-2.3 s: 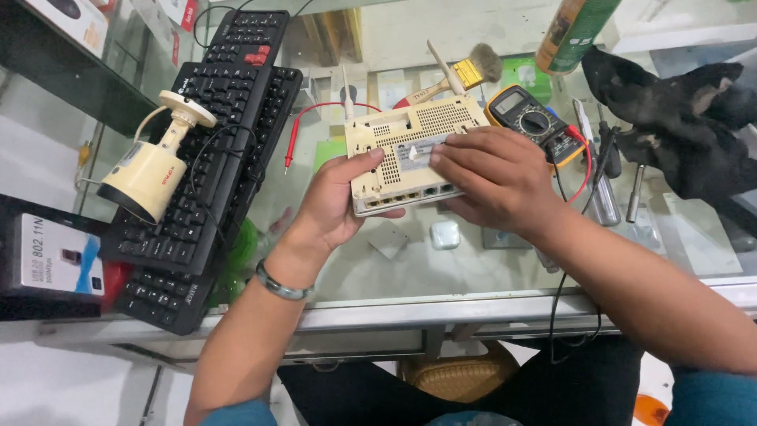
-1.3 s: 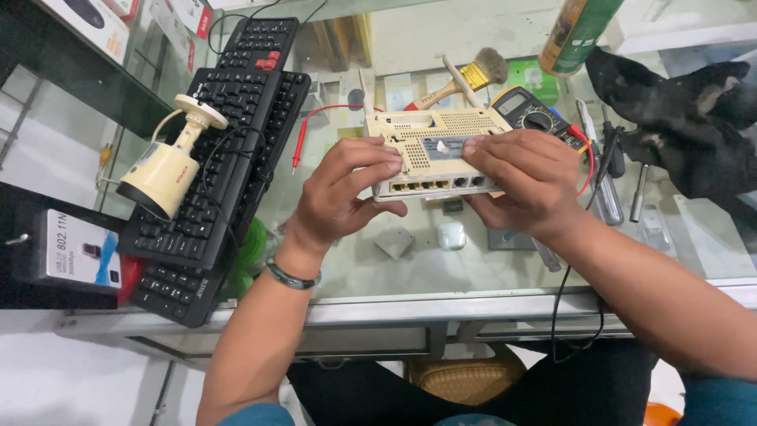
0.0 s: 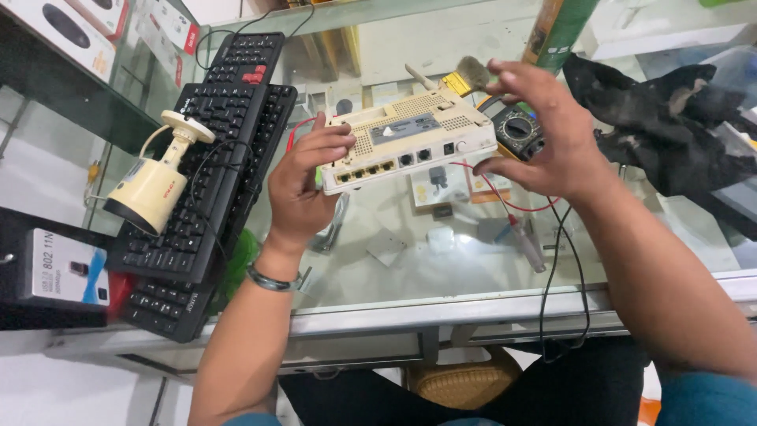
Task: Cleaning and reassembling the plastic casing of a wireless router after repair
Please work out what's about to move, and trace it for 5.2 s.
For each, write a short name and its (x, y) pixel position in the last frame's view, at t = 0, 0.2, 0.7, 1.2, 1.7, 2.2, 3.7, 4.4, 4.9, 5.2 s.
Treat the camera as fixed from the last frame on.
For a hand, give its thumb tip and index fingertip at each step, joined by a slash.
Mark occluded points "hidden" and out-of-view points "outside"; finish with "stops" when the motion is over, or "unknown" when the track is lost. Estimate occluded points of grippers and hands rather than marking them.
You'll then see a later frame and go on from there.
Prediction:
cream wireless router with two antennas: (405, 140) (413, 148) (406, 146) (239, 67) (356, 76) (412, 130) (397, 182) (357, 164) (387, 162) (449, 127)
left hand: (348, 180)/(345, 159) (354, 179)/(350, 163) (345, 167)/(339, 150) (215, 132)/(206, 106) (332, 141)/(337, 112) (348, 157)/(299, 96) (315, 148)/(328, 125) (259, 131)/(274, 121) (299, 134)/(330, 141) (319, 132)/(331, 130)
right hand: (475, 180)/(500, 80) (492, 143)/(461, 127) (479, 164)/(464, 118) (460, 136)/(455, 99) (455, 141)/(435, 107) (510, 110)/(491, 99) (455, 125)/(443, 112) (469, 114)/(474, 62) (449, 203)/(408, 154) (457, 172)/(462, 133)

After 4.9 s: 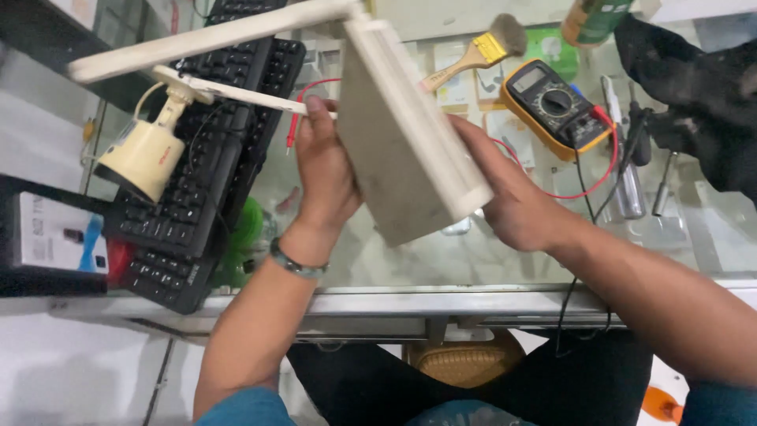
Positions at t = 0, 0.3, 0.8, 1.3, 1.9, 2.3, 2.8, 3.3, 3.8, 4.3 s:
cream wireless router with two antennas: (408, 136) (483, 97) (532, 74) (479, 99) (441, 144) (429, 175) (410, 201) (417, 205) (439, 211) (445, 228)
left hand: (310, 98)/(344, 108) (333, 97)/(345, 95) (295, 88)/(294, 90) (287, 90)/(287, 100) (279, 92)/(279, 91) (253, 71)/(256, 71) (304, 144)/(312, 140) (310, 128)/(316, 121) (351, 103)/(362, 100) (390, 146)/(388, 152)
right hand: (477, 188)/(434, 129) (487, 152)/(496, 106) (519, 108)/(571, 45) (489, 141)/(516, 83) (460, 185)/(440, 133) (445, 217)/(417, 171) (415, 270)/(392, 223) (505, 87)/(484, 94) (497, 102)/(470, 103) (494, 128)/(497, 127)

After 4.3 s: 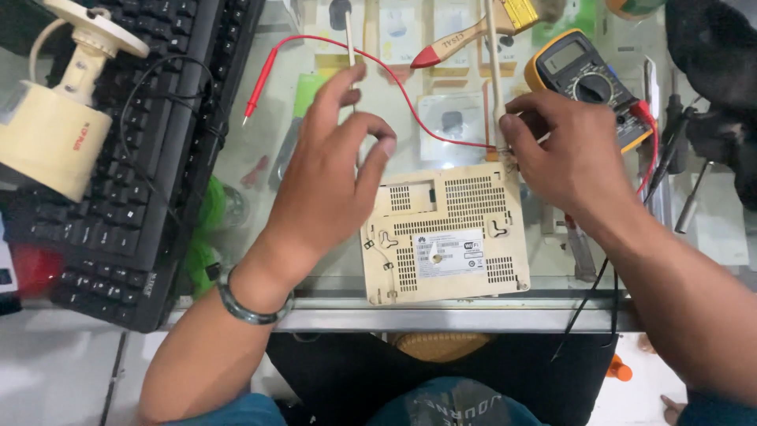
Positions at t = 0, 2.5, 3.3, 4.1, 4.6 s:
screwdriver with smoky gray handle: (659, 207) (602, 188) (479, 192) (460, 214) (453, 222)
left hand: (391, 141)/(387, 146) (384, 186)/(414, 199) (444, 255)/(450, 236) (433, 249)/(436, 242) (433, 249)/(430, 246)
right hand: (511, 116)/(512, 113) (617, 241)/(613, 194) (525, 160)/(465, 200) (523, 182)/(451, 222) (509, 200)/(445, 226)

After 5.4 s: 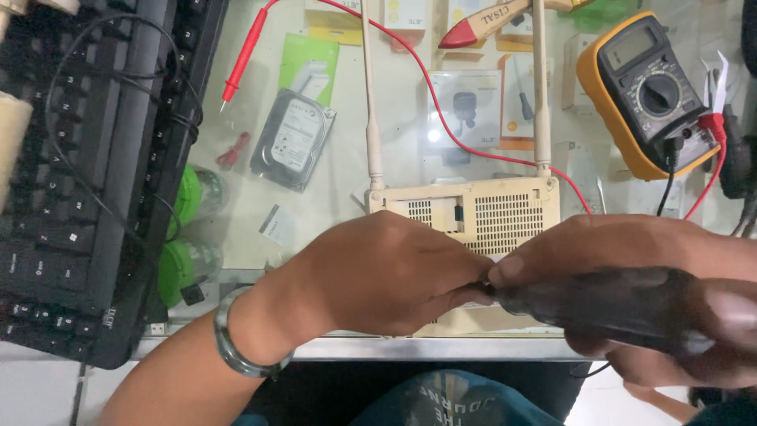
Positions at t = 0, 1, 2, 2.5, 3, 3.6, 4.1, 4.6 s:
cream wireless router with two antennas: (464, 254) (464, 254) (464, 254) (464, 254) (464, 254) (464, 254) (469, 270) (475, 276)
screwdriver with smoky gray handle: (574, 302) (584, 310) (581, 333) (580, 338) (579, 344) (557, 335) (556, 363) (558, 367)
left hand: (479, 289)/(487, 277) (477, 288)/(490, 283) (475, 282)/(477, 287) (480, 298)/(482, 280) (485, 336)/(490, 292) (485, 313)/(477, 305) (497, 360)/(519, 292) (505, 352)/(503, 296)
right hand: (707, 288)/(511, 277) (612, 279)/(515, 265) unknown

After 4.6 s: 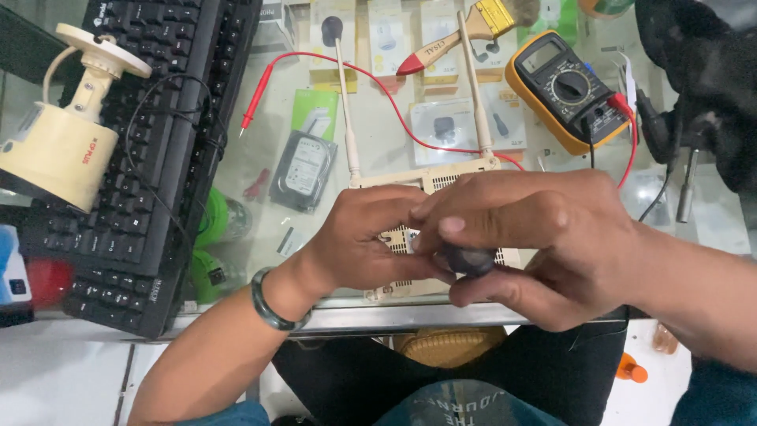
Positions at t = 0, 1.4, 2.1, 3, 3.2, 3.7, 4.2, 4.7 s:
screwdriver with smoky gray handle: (464, 256) (441, 249) (432, 270) (432, 288) (435, 282) (451, 244) (447, 244) (444, 243)
left hand: (447, 275)/(439, 230) (430, 245)/(416, 239) (426, 275)/(429, 238) (431, 277)/(438, 251) (434, 276)/(434, 248) (444, 279)/(451, 250) (440, 276)/(447, 251) (429, 261)/(433, 259)
right hand: (460, 298)/(458, 228) (413, 307)/(402, 275) (420, 301)/(397, 297) (466, 314)/(399, 322) (449, 315)/(398, 317) (492, 328)/(501, 307) (525, 387)/(534, 383) (446, 267)/(433, 209)

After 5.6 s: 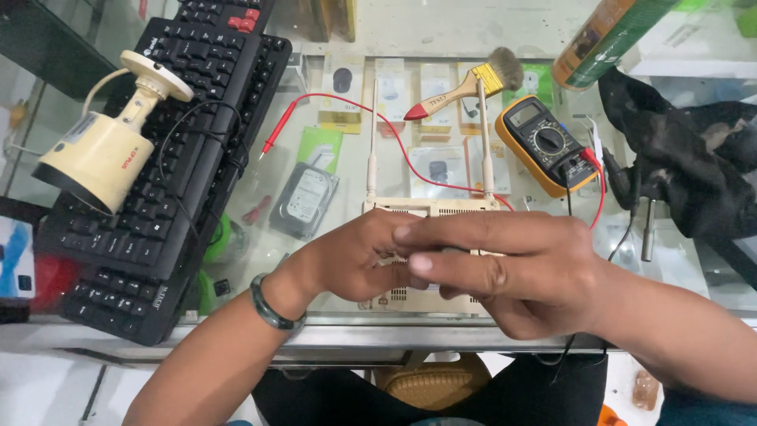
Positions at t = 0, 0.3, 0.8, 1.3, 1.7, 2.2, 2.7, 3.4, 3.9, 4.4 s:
screwdriver with smoky gray handle: (450, 257) (447, 246) (443, 243) (438, 261) (450, 263) (424, 270) (420, 270) (432, 271) (440, 275) (432, 280)
left hand: (425, 278)/(444, 273) (442, 295)/(450, 259) (441, 287)/(443, 278) (438, 285)/(436, 282) (439, 283)/(459, 282) (438, 286)/(428, 276) (428, 276)/(437, 273) (405, 259)/(408, 237) (401, 258)/(406, 235) (404, 256)/(403, 243)
right hand: (462, 265)/(416, 269) (451, 258)/(415, 261) (457, 256)/(418, 254) (451, 266)/(431, 252) (466, 256)/(456, 236) (423, 265)/(458, 287) (438, 251)/(460, 266) (450, 270)/(507, 270) (491, 246)/(518, 263) (477, 278)/(508, 284)

